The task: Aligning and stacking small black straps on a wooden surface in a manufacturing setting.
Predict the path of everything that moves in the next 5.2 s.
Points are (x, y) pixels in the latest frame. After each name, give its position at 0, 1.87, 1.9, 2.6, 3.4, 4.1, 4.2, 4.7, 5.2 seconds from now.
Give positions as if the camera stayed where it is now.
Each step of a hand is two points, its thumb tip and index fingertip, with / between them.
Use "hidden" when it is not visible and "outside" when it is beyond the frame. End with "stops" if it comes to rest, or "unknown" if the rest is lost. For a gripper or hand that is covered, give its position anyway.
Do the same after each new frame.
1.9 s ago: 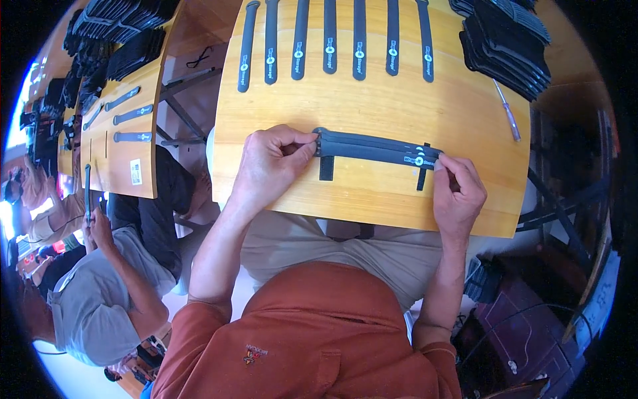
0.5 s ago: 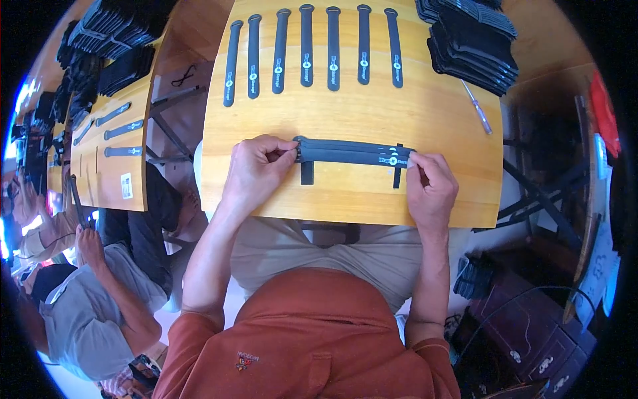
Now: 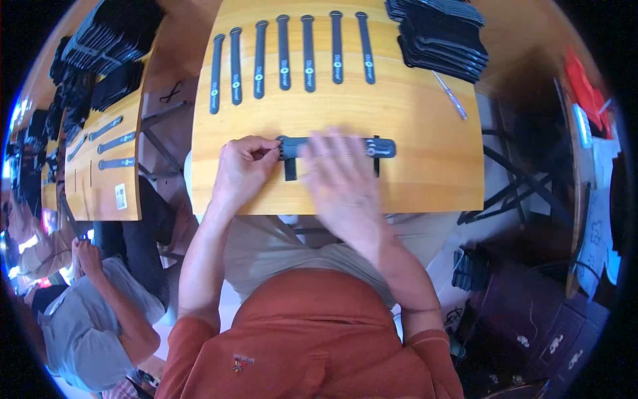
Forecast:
black strap with green logo: (366, 47) (395, 86) (403, 95) (426, 210) (338, 210) (334, 162) (336, 159) (336, 154) (337, 153)
left hand: (276, 152)/(276, 147) (285, 185)/(274, 148) (284, 185)/(273, 149) (401, 250)/(400, 242) (293, 194)/(298, 191) (279, 163)/(284, 161) (279, 160)/(282, 158) stops
right hand: (316, 180)/(310, 151) (399, 145)/(402, 126) (404, 155)/(407, 136) (407, 254)/(407, 250) (392, 231)/(396, 223) (396, 166)/(396, 158) (396, 164)/(396, 155) (398, 158)/(397, 150) (400, 159)/(400, 152)

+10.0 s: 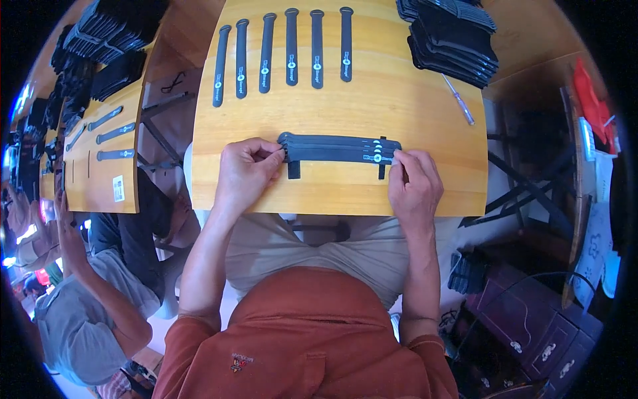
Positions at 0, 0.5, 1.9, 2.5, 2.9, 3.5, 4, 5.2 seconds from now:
black strap with green logo: (346, 44) (346, 44) (346, 44) (374, 58) (362, 193) (326, 202) (335, 167) (338, 158)
left hand: (281, 153)/(281, 155) (282, 150)/(282, 153) (287, 187)/(283, 148) (289, 187)/(282, 150) (295, 213)/(289, 175) (281, 195)/(282, 187) (282, 163)/(284, 161) (282, 157)/(284, 153)
right hand: (399, 164)/(398, 155) (380, 166)/(385, 150) (364, 132)/(370, 110) (365, 89)/(370, 88) (419, 237)/(421, 229) (395, 203)/(398, 199) (396, 172)/(399, 166) (399, 161)/(401, 156)

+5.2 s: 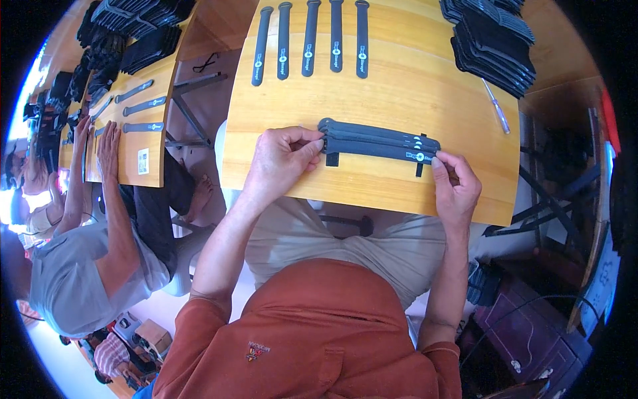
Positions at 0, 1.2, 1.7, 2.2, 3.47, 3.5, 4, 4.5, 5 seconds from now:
right hand: (436, 161)/(438, 156) (434, 163)/(437, 159) (434, 163)/(438, 159) (434, 163)/(437, 158) (432, 164)/(435, 160) (432, 164)/(434, 160) (433, 163)/(434, 156) (368, 176)/(376, 148) (352, 178)/(363, 147)

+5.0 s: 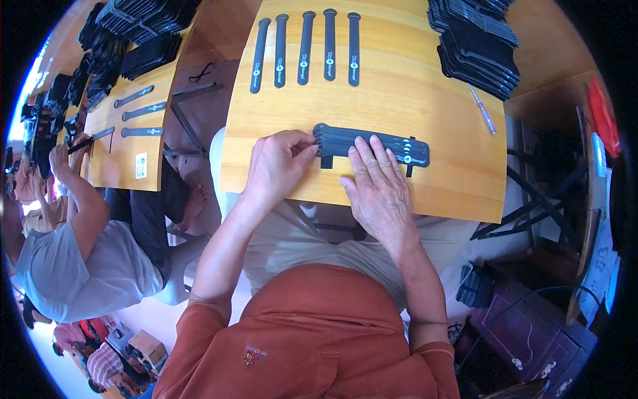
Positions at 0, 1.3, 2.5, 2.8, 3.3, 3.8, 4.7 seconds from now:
black strap with green logo: (354, 48) (354, 48) (330, 193) (346, 179) (367, 161) stops
left hand: (311, 148)/(310, 142) (325, 186)/(322, 142) (300, 172)/(310, 165) (292, 160)/(294, 156) (308, 151)/(310, 154) (309, 149)/(312, 148) (314, 152)/(313, 153)
right hand: (345, 181)/(355, 151) (363, 104)/(367, 86) (389, 243)/(390, 240) (410, 212)/(408, 206) (423, 178)/(422, 169) (424, 170)/(425, 161) (426, 168)/(427, 160)

